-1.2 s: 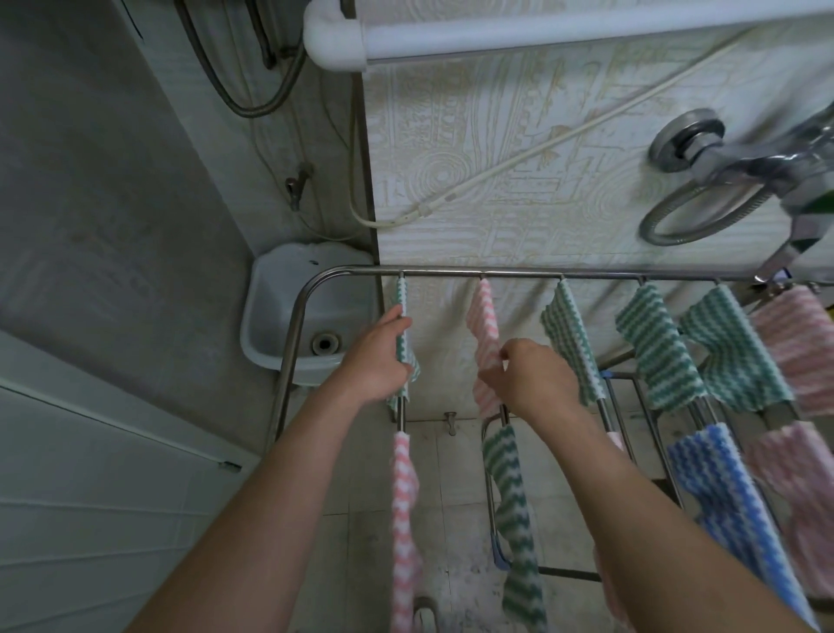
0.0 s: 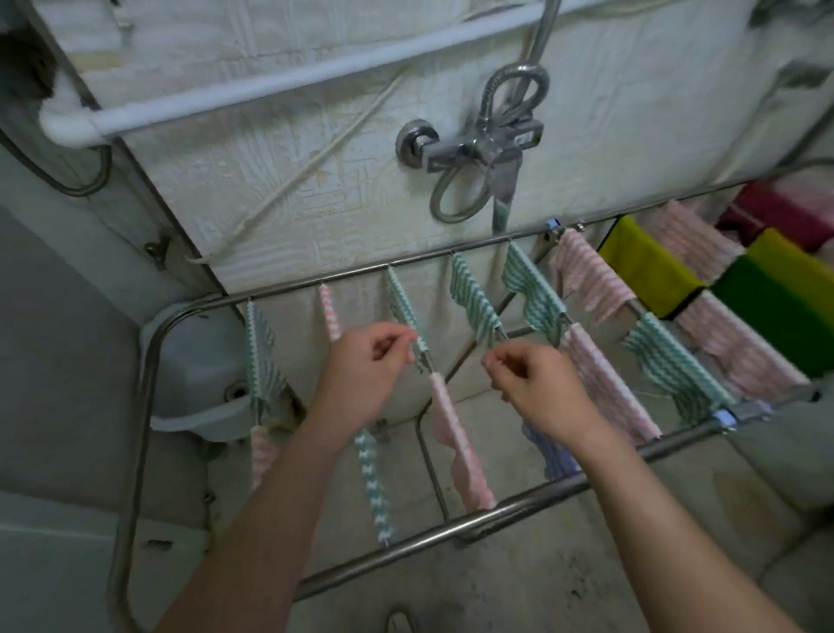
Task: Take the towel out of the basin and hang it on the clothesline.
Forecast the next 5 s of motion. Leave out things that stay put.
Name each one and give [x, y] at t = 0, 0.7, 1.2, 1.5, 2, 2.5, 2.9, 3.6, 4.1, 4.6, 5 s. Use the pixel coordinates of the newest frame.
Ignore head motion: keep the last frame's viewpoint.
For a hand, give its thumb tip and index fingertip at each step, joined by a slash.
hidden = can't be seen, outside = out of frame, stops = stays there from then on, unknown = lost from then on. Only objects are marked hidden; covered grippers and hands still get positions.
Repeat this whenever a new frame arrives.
left hand: [402, 339]/[421, 336] outside outside outside outside outside outside outside outside outside outside
right hand: [486, 360]/[491, 380] outside outside outside outside outside outside outside outside outside outside

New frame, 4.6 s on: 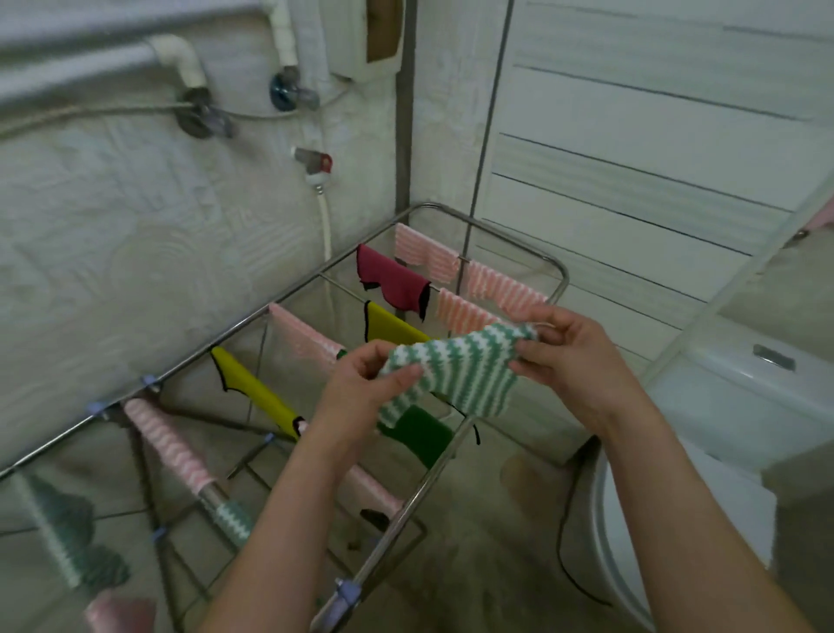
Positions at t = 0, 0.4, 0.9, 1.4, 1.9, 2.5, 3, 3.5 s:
green and white zigzag towel: [459, 372] [412, 333] [415, 315] [372, 302] [352, 302] [355, 294] [358, 291] [350, 283]
left hand: [424, 371]/[413, 369] [358, 326]/[367, 320] [390, 312]/[381, 288] [354, 301]/[327, 282] [332, 293]/[312, 277] [388, 322]/[372, 317] [361, 325]/[359, 320] [374, 301]/[357, 284]
right hand: [514, 350]/[510, 324] [467, 279]/[464, 270] [418, 278]/[408, 280] [377, 259]/[370, 264] [356, 266]/[350, 267] [396, 318]/[393, 318] [393, 305]/[404, 301] [384, 307]/[397, 312]

